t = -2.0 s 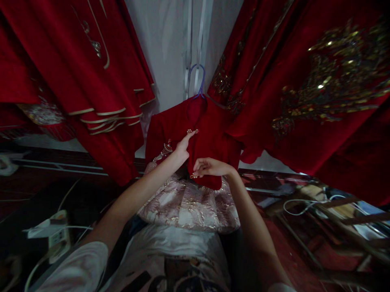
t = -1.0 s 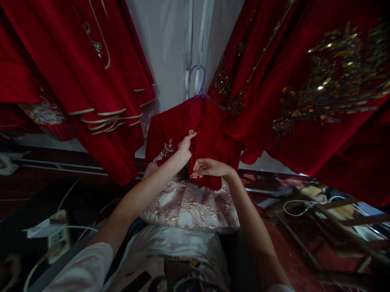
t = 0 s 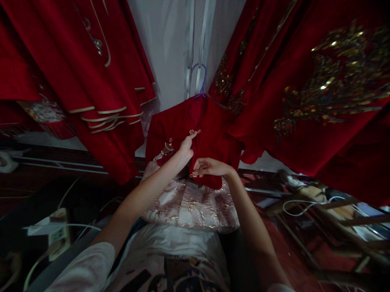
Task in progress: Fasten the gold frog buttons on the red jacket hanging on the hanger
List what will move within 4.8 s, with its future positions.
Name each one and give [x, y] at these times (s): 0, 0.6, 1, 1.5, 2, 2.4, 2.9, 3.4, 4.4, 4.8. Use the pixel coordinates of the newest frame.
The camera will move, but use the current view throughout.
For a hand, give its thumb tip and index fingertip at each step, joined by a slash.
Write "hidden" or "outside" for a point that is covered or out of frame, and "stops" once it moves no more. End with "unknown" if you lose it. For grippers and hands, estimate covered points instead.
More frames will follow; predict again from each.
right hand: [195, 175]/[195, 171] [195, 176]/[195, 173] [196, 176]/[196, 173] [205, 178]/[203, 174] [204, 177]/[203, 173] [204, 177]/[203, 173] [204, 176]/[202, 173] [203, 177]/[202, 173] [201, 133]/[200, 126] [202, 142]/[202, 141]

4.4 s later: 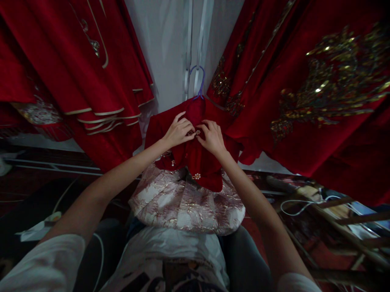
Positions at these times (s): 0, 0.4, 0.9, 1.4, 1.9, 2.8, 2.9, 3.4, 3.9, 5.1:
red jacket with gold frog buttons: [195, 146] [195, 146] [197, 147] [197, 147] [195, 146] [195, 120] [195, 120] [191, 131] [191, 136] [191, 136]
pink brocade dress: [186, 203] [186, 203] [186, 203] [186, 203] [186, 203] [186, 203] [186, 203] [189, 184] [190, 184] [192, 188]
left hand: [194, 133]/[195, 131] [196, 135]/[197, 132] [196, 136]/[196, 135] [196, 136]/[193, 136] [184, 140]/[184, 138] [159, 122]/[168, 111] [158, 124]/[167, 115] [161, 117]/[163, 120] [163, 116]/[164, 115] [186, 150]/[189, 150]
right hand: [199, 134]/[198, 127] [200, 143]/[201, 142] [208, 148]/[208, 146] [205, 148]/[205, 147] [179, 127]/[198, 122] [228, 115]/[237, 114] [229, 114]/[237, 115] [255, 108]/[245, 116] [243, 120]/[240, 119] [258, 139]/[257, 138]

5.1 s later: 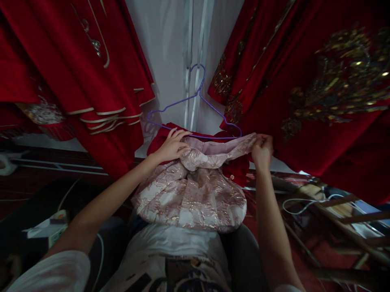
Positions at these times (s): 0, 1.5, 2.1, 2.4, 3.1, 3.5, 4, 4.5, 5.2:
red jacket with gold frog buttons: [195, 137] [195, 137] [195, 137] [195, 137] [190, 137] [183, 135] [181, 134] [181, 131] [183, 129]
left hand: [188, 149]/[190, 149] [148, 121]/[150, 123] [158, 113]/[159, 114] [163, 111]/[166, 113] [150, 118]/[149, 118] [152, 105]/[151, 106] [161, 113]/[159, 112] [181, 141]/[181, 140] [176, 134]/[175, 129]
right hand: [260, 138]/[258, 136] [231, 115]/[233, 116] [233, 115]/[234, 116] [232, 115]/[234, 117] [232, 116]/[234, 118] [232, 116]/[233, 118] [231, 116]/[234, 119] [235, 114]/[239, 118] [209, 121]/[215, 129]

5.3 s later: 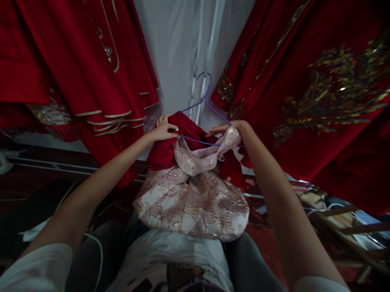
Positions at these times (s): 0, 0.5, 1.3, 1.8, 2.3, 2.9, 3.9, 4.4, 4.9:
red jacket with gold frog buttons: [192, 135] [197, 131] [196, 131] [197, 133] [196, 139] [199, 140] stops
left hand: [179, 136]/[178, 132] [177, 131]/[176, 127] [177, 132]/[174, 132] [186, 134]/[186, 130] [194, 148]/[190, 147] [197, 139]/[196, 138] [201, 140]/[198, 140] [200, 140]/[199, 140] [199, 141]/[196, 137]
right hand: [209, 131]/[212, 137] [221, 121]/[224, 114] [255, 139]/[253, 131] [210, 149]/[213, 150] [197, 151]/[200, 150] [202, 142]/[206, 133] [204, 137]/[203, 135] stops

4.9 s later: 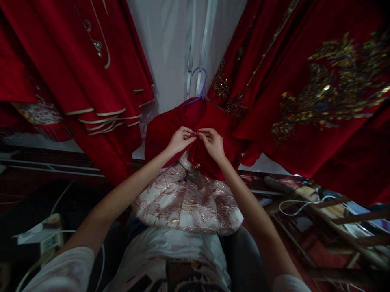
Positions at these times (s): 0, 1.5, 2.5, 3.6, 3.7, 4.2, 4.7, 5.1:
left hand: [195, 138]/[192, 134] [195, 138]/[195, 134] [190, 154]/[193, 154] [170, 147]/[170, 144] [169, 147]/[168, 144] [175, 145]/[174, 147] stops
right hand: [201, 133]/[199, 131] [190, 157]/[200, 138] [187, 166]/[193, 157] [187, 160]/[190, 156] [187, 159]/[190, 156] [175, 149]/[177, 147] stops

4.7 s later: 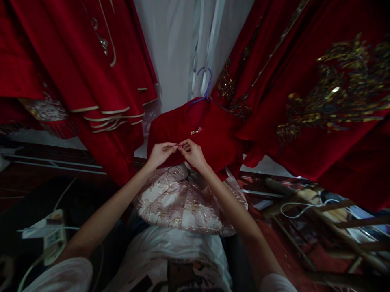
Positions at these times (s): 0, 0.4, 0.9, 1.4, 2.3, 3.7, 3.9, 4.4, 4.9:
left hand: [179, 148]/[178, 146] [179, 147]/[179, 145] [179, 147]/[178, 145] [177, 147]/[179, 146] [178, 170]/[185, 162] [167, 160]/[168, 158] [167, 158]/[168, 154] [172, 162]/[174, 158] [173, 168]/[173, 163]
right hand: [180, 148]/[180, 146] [180, 149]/[179, 147] [180, 148]/[179, 146] [181, 147]/[181, 145] [193, 167]/[193, 161] [194, 170]/[191, 171] [193, 171]/[192, 171] [191, 172]/[190, 171] [183, 169]/[183, 167]

